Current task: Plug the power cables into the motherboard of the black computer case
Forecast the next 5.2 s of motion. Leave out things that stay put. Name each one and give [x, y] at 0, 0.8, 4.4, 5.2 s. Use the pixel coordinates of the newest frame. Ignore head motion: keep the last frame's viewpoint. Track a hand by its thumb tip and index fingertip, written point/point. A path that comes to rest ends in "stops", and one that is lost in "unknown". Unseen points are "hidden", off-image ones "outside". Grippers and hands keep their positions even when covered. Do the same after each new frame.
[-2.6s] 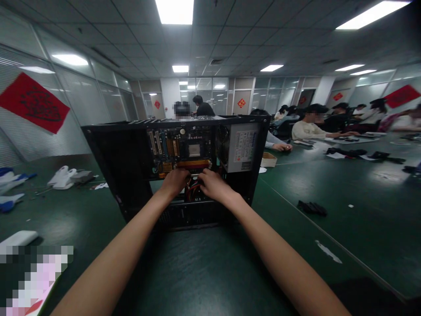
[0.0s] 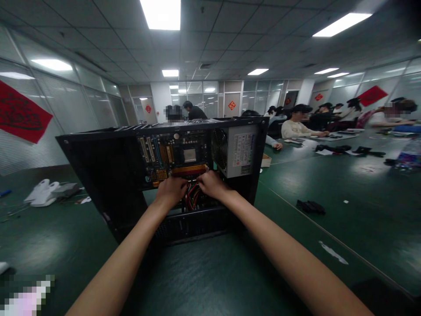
multicolored power cable bundle: [192, 193] [192, 195] hidden [203, 192]
left hand: [186, 187]/[187, 186] [181, 187]/[182, 192] unknown

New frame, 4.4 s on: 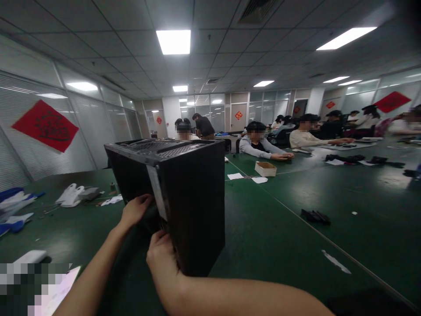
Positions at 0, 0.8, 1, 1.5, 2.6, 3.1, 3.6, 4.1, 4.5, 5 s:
black computer case: hidden [186, 185] [182, 186] [183, 190] [174, 193] [189, 185] stops
multicolored power cable bundle: hidden [207, 196] [207, 196] [207, 196] hidden [192, 195] [196, 191] [196, 193] [196, 198] [197, 201]

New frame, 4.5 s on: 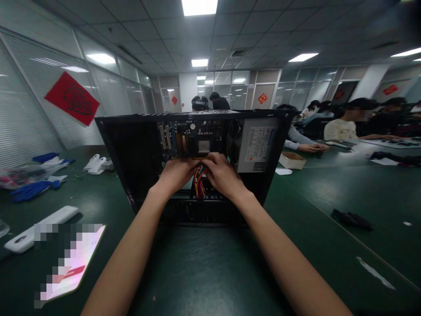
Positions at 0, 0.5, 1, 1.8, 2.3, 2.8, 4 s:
left hand: [196, 167]/[203, 160] [197, 173]/[199, 171] [195, 174]/[197, 172] [193, 172]/[192, 175] [194, 173]/[196, 174] [195, 174]/[198, 173] [199, 174]/[200, 173]
right hand: [208, 169]/[201, 163] [212, 176]/[211, 174] [210, 178]/[210, 177] [209, 179]/[208, 177] [208, 180]/[206, 178] [205, 172]/[203, 171] [208, 173]/[206, 173]

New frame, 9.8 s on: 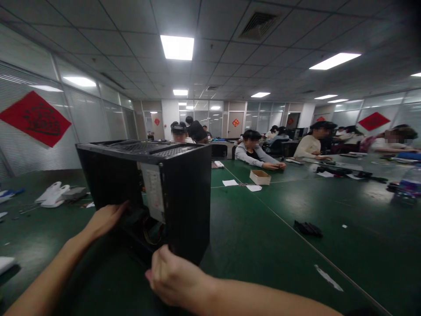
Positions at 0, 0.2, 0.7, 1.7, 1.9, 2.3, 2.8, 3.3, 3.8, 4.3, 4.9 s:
black computer case: [146, 202] [150, 200] [158, 201] stops
multicolored power cable bundle: [153, 232] [153, 232] [153, 232] [169, 214] [173, 209] [180, 206] [178, 203] [179, 202] [174, 206] [180, 209] [181, 212]
right hand: [144, 279]/[159, 264] [186, 239]/[195, 237] [201, 227]/[211, 227] [165, 223]/[165, 213] [170, 209]/[165, 202] [181, 169]/[178, 174] [180, 176]/[175, 183] [183, 177]/[179, 177] [186, 194]/[180, 193] [192, 201]/[189, 199] [193, 206]/[191, 203]

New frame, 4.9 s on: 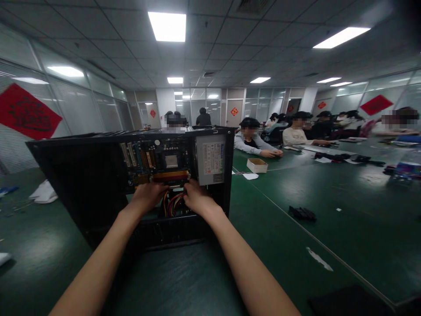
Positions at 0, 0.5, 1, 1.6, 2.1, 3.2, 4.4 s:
left hand: [165, 191]/[169, 190] [164, 192]/[169, 190] [165, 190]/[167, 189] [164, 190]/[167, 190] [165, 191]/[171, 190] [166, 191]/[171, 191] [156, 202]/[161, 201]
right hand: [185, 196]/[183, 193] [184, 199]/[183, 196] [183, 199]/[181, 195] [174, 185]/[172, 186] [176, 187]/[175, 187] [177, 187]/[176, 188] [188, 203]/[194, 204]

